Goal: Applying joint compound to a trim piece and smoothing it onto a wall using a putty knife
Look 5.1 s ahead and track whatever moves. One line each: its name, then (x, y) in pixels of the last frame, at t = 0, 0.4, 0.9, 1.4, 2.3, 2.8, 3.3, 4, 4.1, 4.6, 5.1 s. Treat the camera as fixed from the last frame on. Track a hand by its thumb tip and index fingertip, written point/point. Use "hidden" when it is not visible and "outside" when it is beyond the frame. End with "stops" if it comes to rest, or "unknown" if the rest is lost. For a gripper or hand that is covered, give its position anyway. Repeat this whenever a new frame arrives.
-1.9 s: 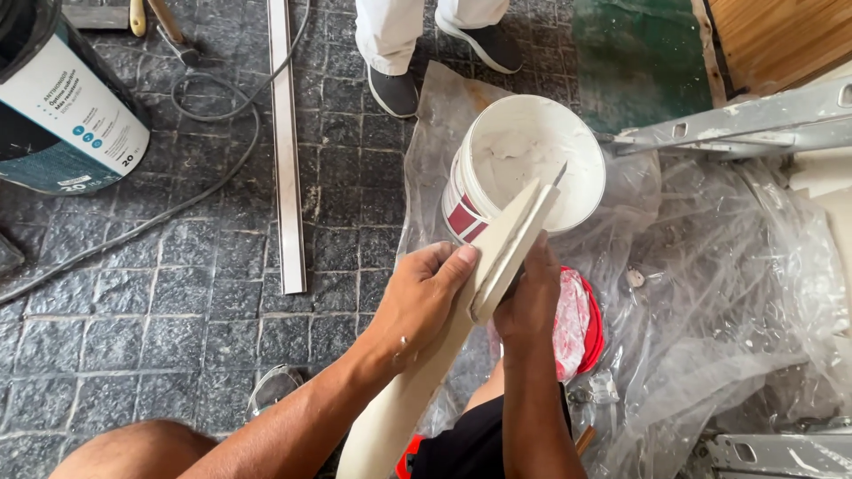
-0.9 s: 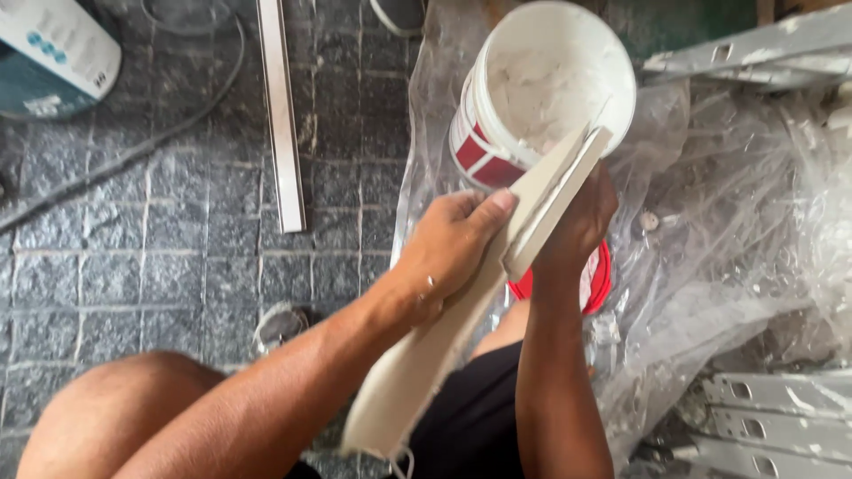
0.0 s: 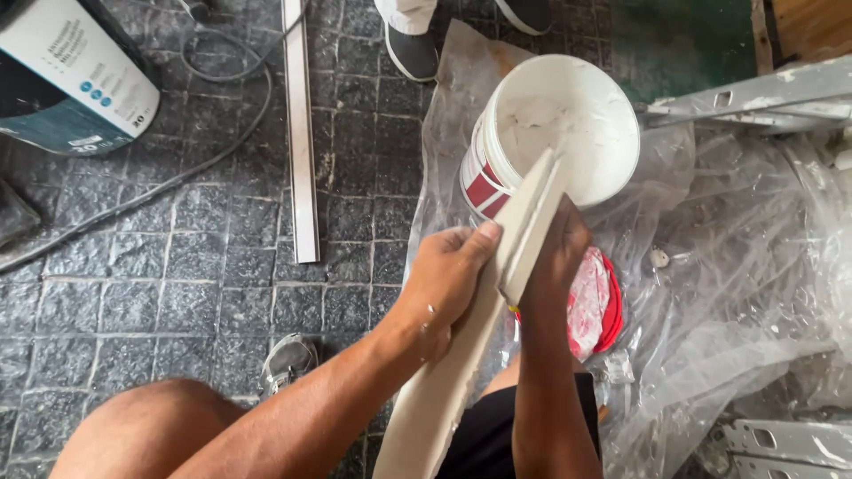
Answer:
large tapered drywall piece: (463, 339) (463, 330) (469, 321) (468, 319) (456, 322) (456, 325) (460, 318) (448, 287) (447, 291) (447, 271) (464, 280)
narrow drywall trim strip: (537, 233) (529, 225) (535, 217) (526, 217) (526, 215) (527, 216) (518, 215) (512, 167) (514, 174) (515, 175) (530, 205)
yellow and black utility knife: (515, 309) (509, 303) hidden hidden hidden hidden hidden (487, 300) (488, 304) (488, 274) (493, 287)
left hand: (494, 225)/(499, 252) (488, 217)/(493, 244) (486, 212)/(495, 232) (484, 215)/(492, 233) (487, 206)/(492, 229) (484, 208)/(492, 231) (480, 203)/(488, 224) (468, 177)/(477, 198) (469, 179)/(477, 198) (478, 162)/(485, 183) (483, 175)/(491, 202)
right hand: (556, 194)/(525, 228) (547, 198)/(520, 233) (538, 201)/(519, 229) (532, 201)/(512, 237) (499, 209)/(512, 205) (531, 198)/(506, 214) (521, 199)/(497, 230) (511, 207)/(485, 231) (510, 211)/(483, 236) (505, 221)/(479, 245) (515, 227)/(494, 203)

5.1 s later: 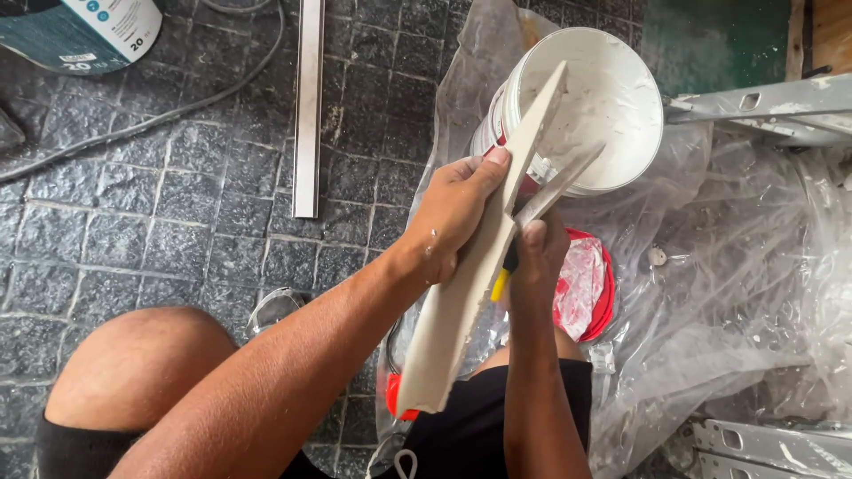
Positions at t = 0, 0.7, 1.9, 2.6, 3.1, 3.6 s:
large tapered drywall piece: (479, 255) (454, 255) hidden hidden hidden (472, 285)
narrow drywall trim strip: (558, 185) (661, 224) hidden hidden hidden hidden
yellow and black utility knife: (507, 266) (601, 269) hidden hidden hidden hidden
left hand: (511, 148)/(513, 179) (432, 191)/(437, 207) unknown
right hand: (540, 206)/(518, 179) (652, 206)/(647, 221) (600, 311)/(581, 327) unknown

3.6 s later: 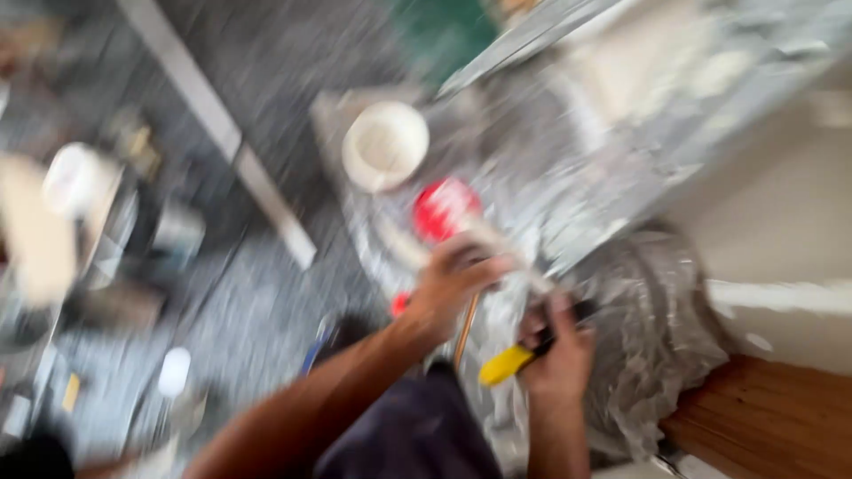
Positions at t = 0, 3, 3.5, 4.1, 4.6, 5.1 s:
narrow drywall trim strip: (509, 255) hidden (493, 205) (435, 235) (178, 247) (40, 293)
yellow and black utility knife: (535, 346) hidden hidden (418, 257) (340, 240) (137, 237)

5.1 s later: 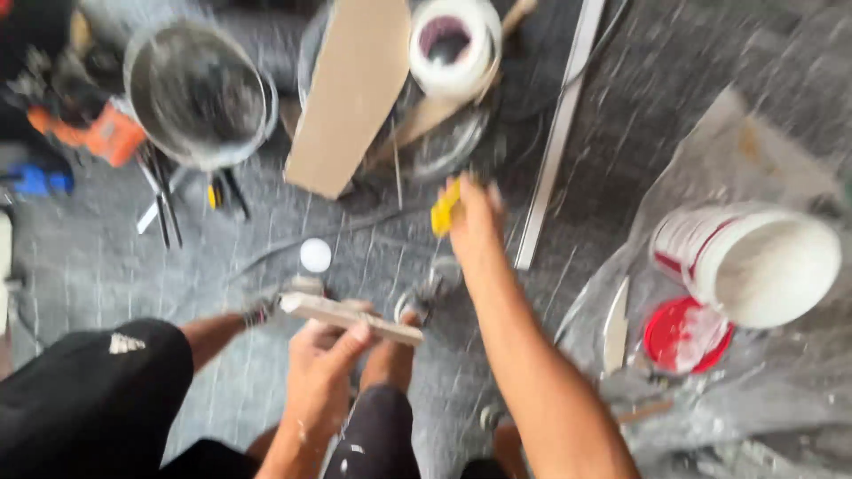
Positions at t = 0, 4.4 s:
right hand: (461, 183)/(469, 180) (764, 278)/(761, 285)

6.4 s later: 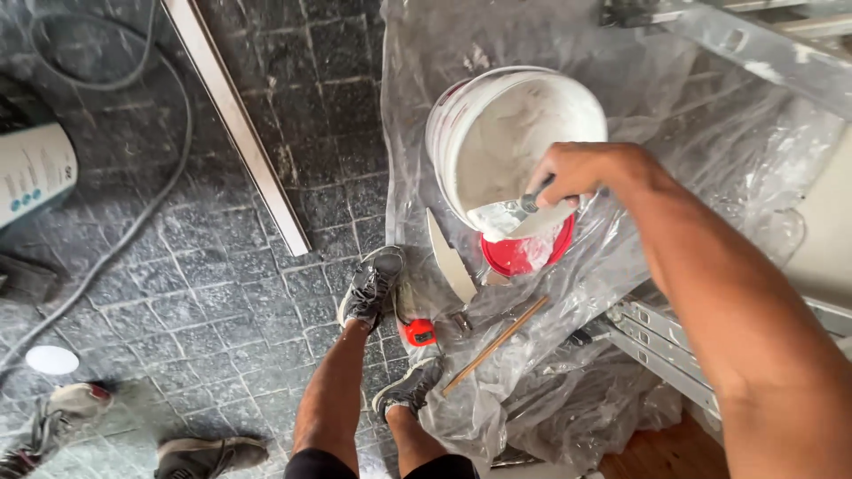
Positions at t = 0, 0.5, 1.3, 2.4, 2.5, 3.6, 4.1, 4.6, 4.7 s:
putty knife with dark handle: (519, 209) (708, 406) (593, 274) outside outside outside outside hidden hidden
right hand: (550, 206)/(538, 196) (768, 461)/(699, 425) (598, 285)/(593, 291) outside outside outside outside unknown

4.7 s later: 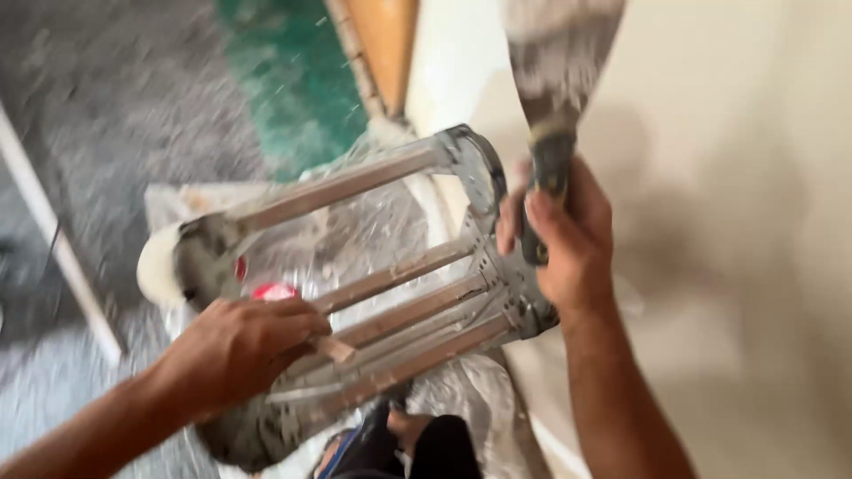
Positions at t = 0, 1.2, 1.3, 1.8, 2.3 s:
narrow drywall trim strip: (319, 343) (326, 364) (333, 354) (332, 359) hidden
putty knife with dark handle: (554, 126) (525, 114) (518, 115) (505, 134) (495, 138)
left hand: (325, 358)/(320, 347) (297, 360)/(302, 369) (298, 357)/(303, 362) (299, 347)/(311, 349) (299, 341)/(305, 330)
right hand: (532, 203)/(515, 180) (505, 165)/(502, 165) (496, 162)/(497, 162) (487, 169)/(497, 178) (484, 176)/(494, 178)

